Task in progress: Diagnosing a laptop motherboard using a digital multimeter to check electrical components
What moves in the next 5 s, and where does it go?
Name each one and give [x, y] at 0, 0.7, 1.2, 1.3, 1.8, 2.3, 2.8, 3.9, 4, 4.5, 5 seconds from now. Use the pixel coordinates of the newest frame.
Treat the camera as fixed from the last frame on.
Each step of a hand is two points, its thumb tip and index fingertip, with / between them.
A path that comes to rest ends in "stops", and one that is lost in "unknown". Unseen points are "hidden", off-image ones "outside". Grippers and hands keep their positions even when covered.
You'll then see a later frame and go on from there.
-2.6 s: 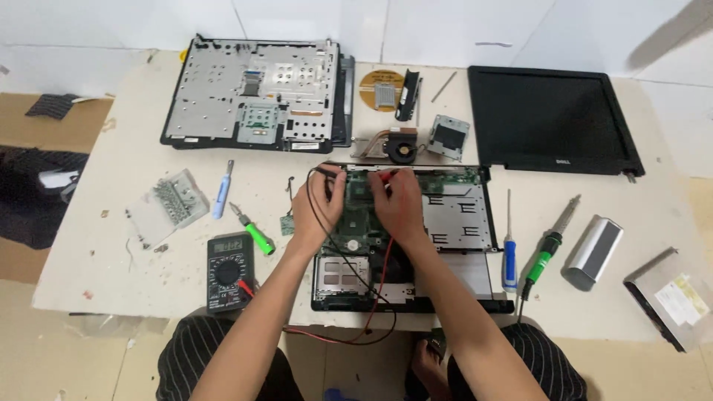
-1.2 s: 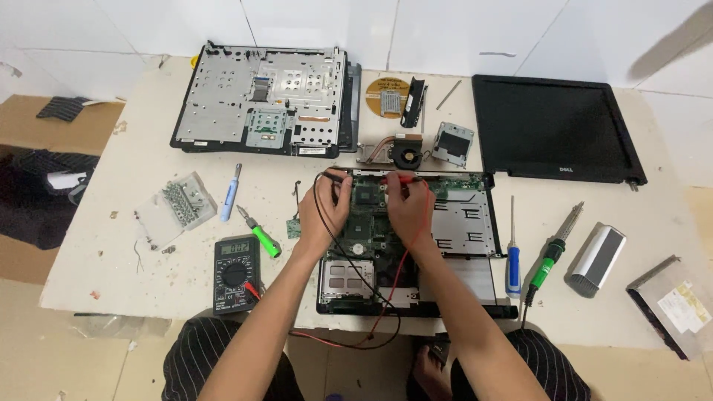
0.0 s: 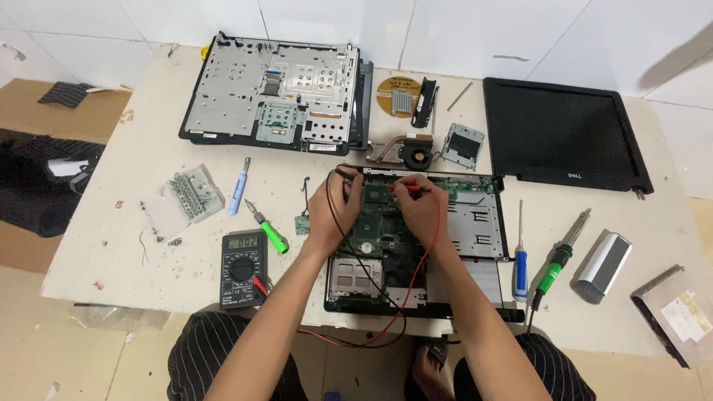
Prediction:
right hand: [400, 183]/[395, 182] [399, 190]/[396, 194] [396, 186]/[392, 189] [397, 186]/[392, 190] [396, 188]/[397, 197] [396, 192]/[399, 201] [396, 184]/[393, 190] [396, 186]/[393, 189] [395, 186]/[392, 188] [393, 191]/[394, 190] [390, 195]/[397, 200]

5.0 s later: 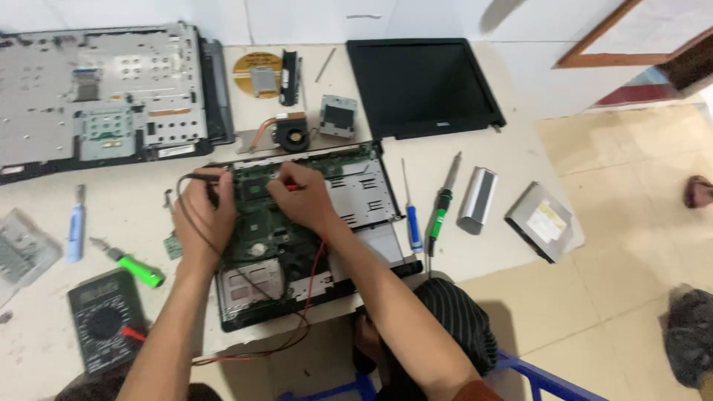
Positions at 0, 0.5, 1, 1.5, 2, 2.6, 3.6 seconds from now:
right hand: [272, 183]/[281, 187] [273, 182]/[280, 187] [273, 170]/[279, 182] [264, 160]/[272, 182] [269, 162]/[280, 188] [264, 163]/[276, 187] [262, 167]/[274, 189]

